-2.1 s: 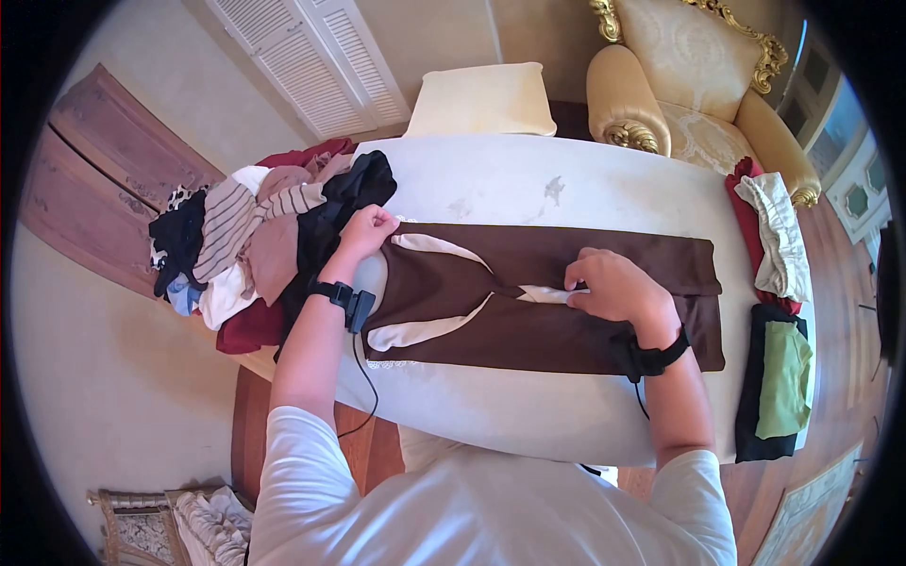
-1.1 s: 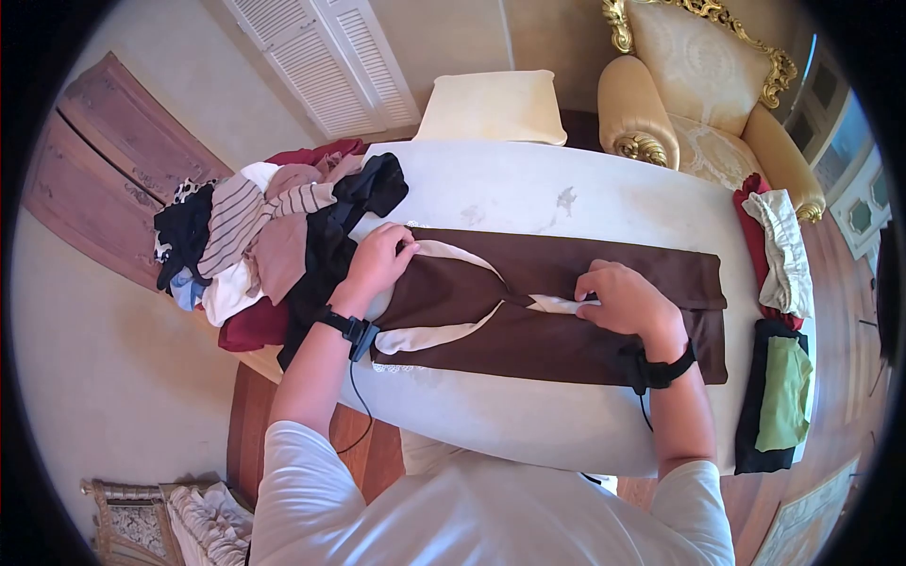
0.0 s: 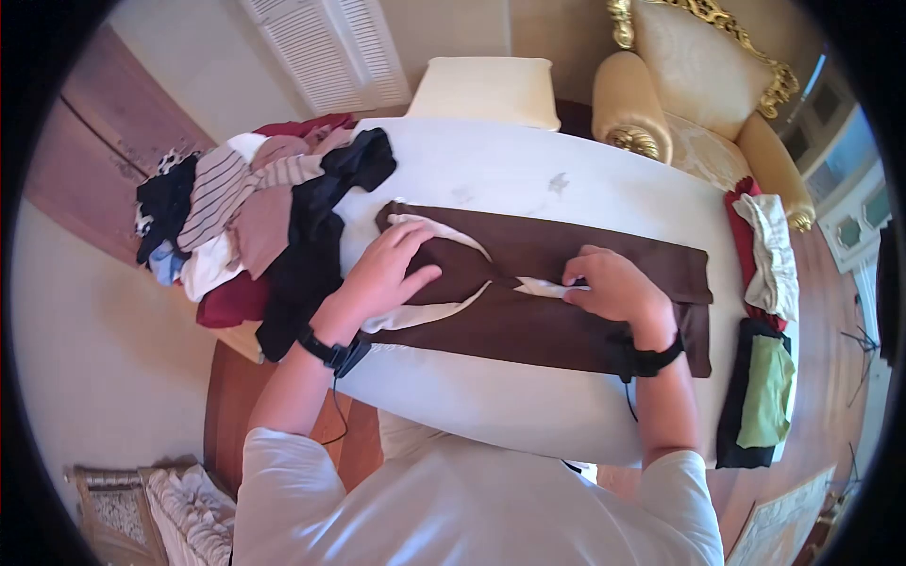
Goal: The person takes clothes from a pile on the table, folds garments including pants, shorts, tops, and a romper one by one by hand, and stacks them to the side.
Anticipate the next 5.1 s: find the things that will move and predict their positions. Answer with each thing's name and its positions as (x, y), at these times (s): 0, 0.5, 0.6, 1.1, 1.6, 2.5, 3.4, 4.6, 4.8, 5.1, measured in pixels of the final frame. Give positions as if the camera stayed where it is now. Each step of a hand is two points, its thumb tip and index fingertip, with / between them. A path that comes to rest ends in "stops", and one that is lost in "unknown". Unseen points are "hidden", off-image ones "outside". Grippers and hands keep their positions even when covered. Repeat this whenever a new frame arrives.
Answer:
brown sleeveless dress with cream lining: (541, 290) (560, 297) (560, 296) (564, 300) (564, 299) (564, 299) (574, 297) (561, 295) stops
left hand: (435, 271)/(431, 234) (517, 281)/(518, 266) (513, 276)/(512, 266) (524, 297)/(526, 282) (524, 293)/(522, 288) (522, 290)/(521, 282) (564, 292)/(562, 282) stops
right hand: (573, 296)/(574, 284) (584, 285)/(576, 275) (586, 279)/(577, 273) (581, 292)/(575, 285) (583, 300)/(582, 291) (595, 290)/(590, 285) (600, 286)/(596, 280) (650, 302)/(654, 294) (656, 298)/(659, 294) (662, 295)/(661, 294)

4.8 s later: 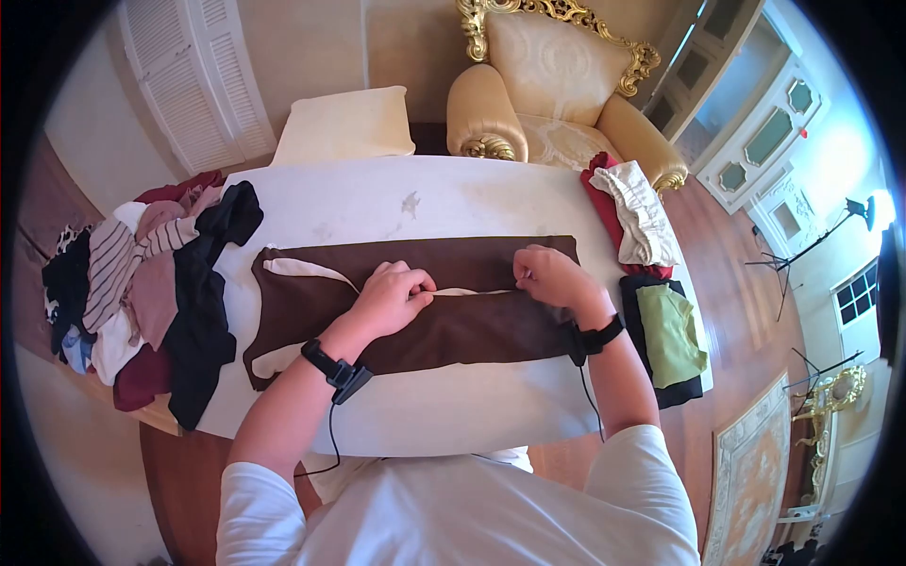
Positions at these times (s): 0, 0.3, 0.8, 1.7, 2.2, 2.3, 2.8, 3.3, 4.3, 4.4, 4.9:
left hand: (428, 298)/(428, 292) (428, 298)/(427, 293) (429, 297)/(428, 292) (353, 295)/(356, 277) (323, 359)/(320, 289) (323, 356)/(321, 288) (259, 274)/(250, 269) (249, 265)/(248, 265) stops
right hand: (524, 282)/(525, 278) (528, 277)/(527, 277) (557, 271)/(560, 266) (574, 269)/(600, 277) (585, 265)/(598, 267) (585, 264)/(598, 267) (575, 274)/(593, 294) (573, 277)/(585, 288) (583, 273)/(588, 284) stops

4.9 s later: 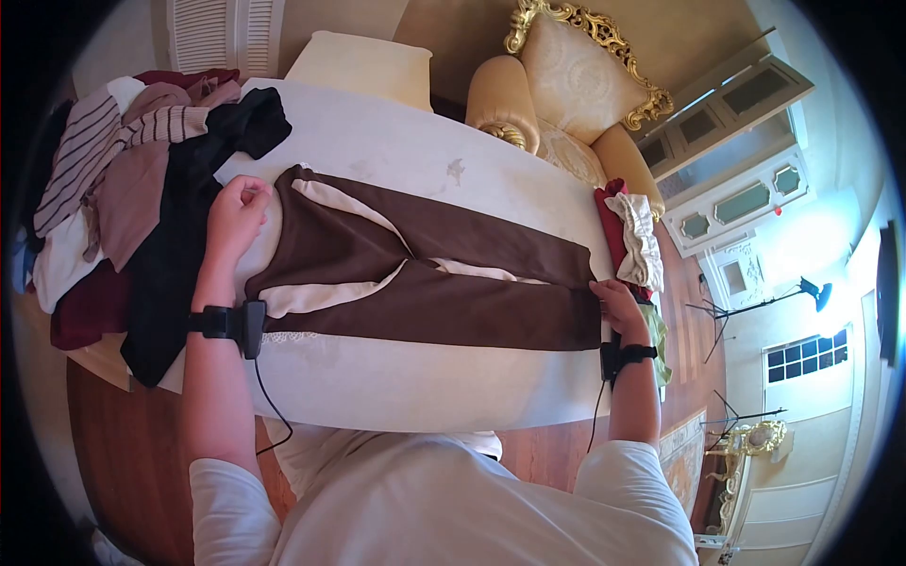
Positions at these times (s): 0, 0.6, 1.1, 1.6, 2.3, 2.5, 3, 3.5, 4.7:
brown sleeveless dress with cream lining: (440, 269) (441, 269) (427, 270) (396, 263) (390, 262) stops
right hand: (590, 284)/(592, 289) (595, 279)/(598, 282) (559, 242)/(569, 238) (477, 210)/(485, 213) (430, 246)/(439, 230) (433, 242)/(432, 225) (446, 245)/(445, 237) (437, 265)/(444, 231) (453, 245)/(459, 232)

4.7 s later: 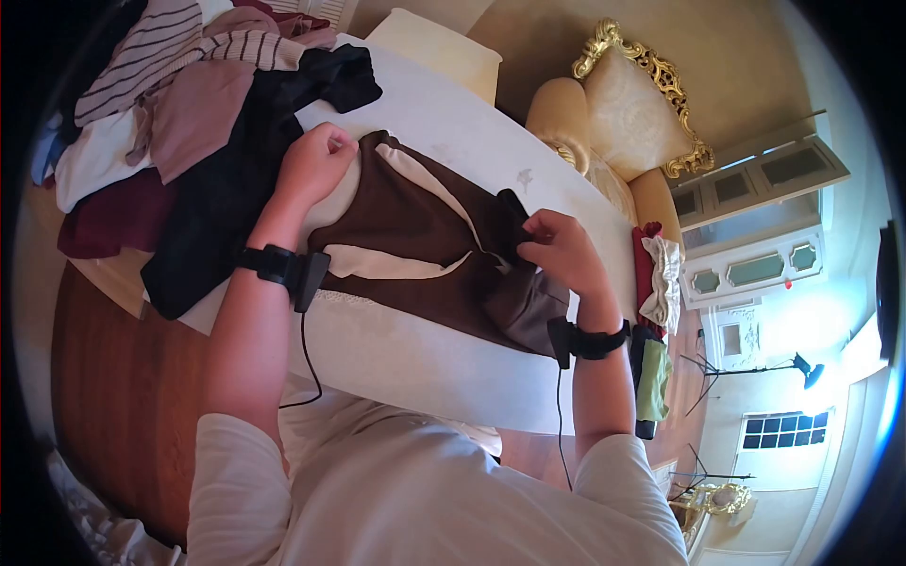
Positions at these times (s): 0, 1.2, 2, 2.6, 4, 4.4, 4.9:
brown sleeveless dress with cream lining: (453, 249) (459, 248) (454, 247) (452, 242) (500, 261) stops
left hand: (353, 147)/(345, 145) (353, 147)/(344, 147) (353, 147)/(344, 147) (351, 148)/(344, 148) (492, 238)/(473, 232) (487, 237)/(471, 227) (507, 246)/(485, 212)
right hand: (524, 248)/(530, 237) (475, 327)/(478, 306) (465, 301)/(477, 246) (461, 265)/(482, 213) (573, 268)/(573, 254) (568, 283)/(569, 257) (561, 270)/(575, 250)

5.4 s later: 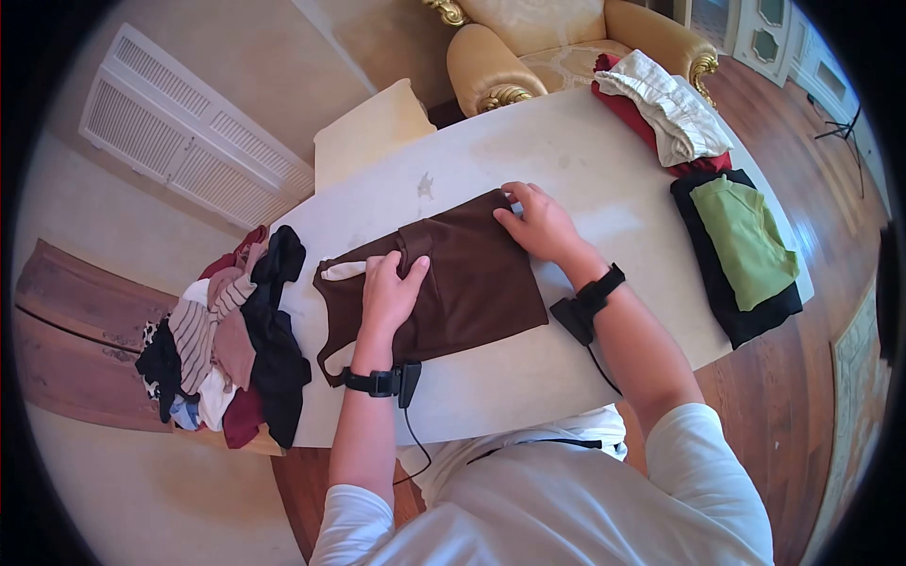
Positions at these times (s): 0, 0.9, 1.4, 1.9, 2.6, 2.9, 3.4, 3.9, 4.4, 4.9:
left hand: (421, 260)/(398, 262) (421, 257)/(403, 265) (421, 251)/(408, 257) (420, 249)/(408, 258) (420, 229)/(407, 204) (419, 224)/(402, 211) (418, 224)/(414, 216) (471, 257)/(442, 220) (470, 264)/(440, 222) unknown
right hand: (500, 213)/(508, 190) (499, 211)/(499, 204) (504, 195)/(505, 192) (508, 194)/(516, 171) (508, 204)/(497, 173) (506, 205)/(498, 174) (505, 200)/(500, 172) (504, 202)/(499, 182) (498, 200)/(499, 188) (506, 198)/(501, 175)

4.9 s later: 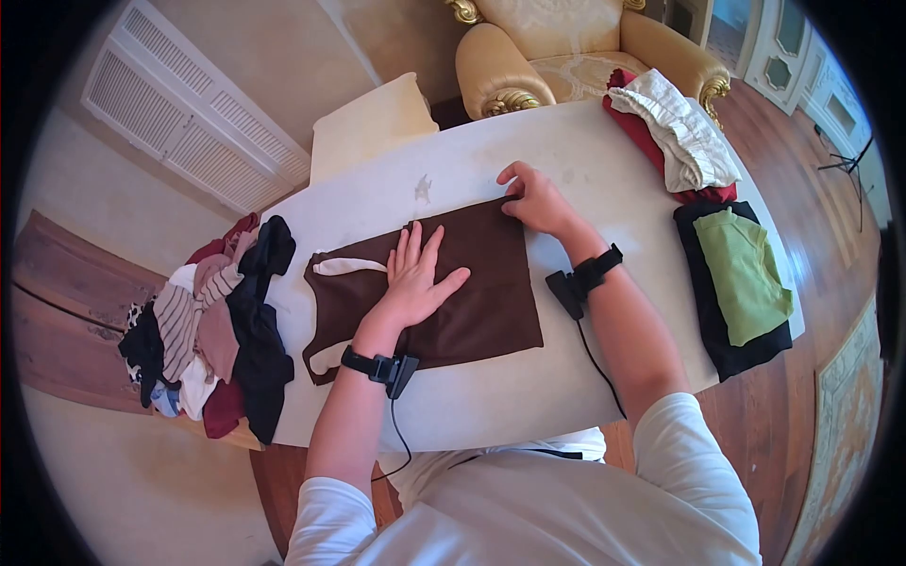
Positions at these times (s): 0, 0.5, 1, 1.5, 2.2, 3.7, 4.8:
brown sleeveless dress with cream lining: (425, 290) (417, 298) (416, 299) (415, 300) (417, 300) (411, 298) (401, 311)
right hand: (506, 209)/(504, 185) (474, 239)/(477, 226) (505, 331)/(501, 330) (518, 329)/(515, 327) (515, 272)/(534, 249) (511, 264)/(534, 250) (344, 313)/(364, 291)

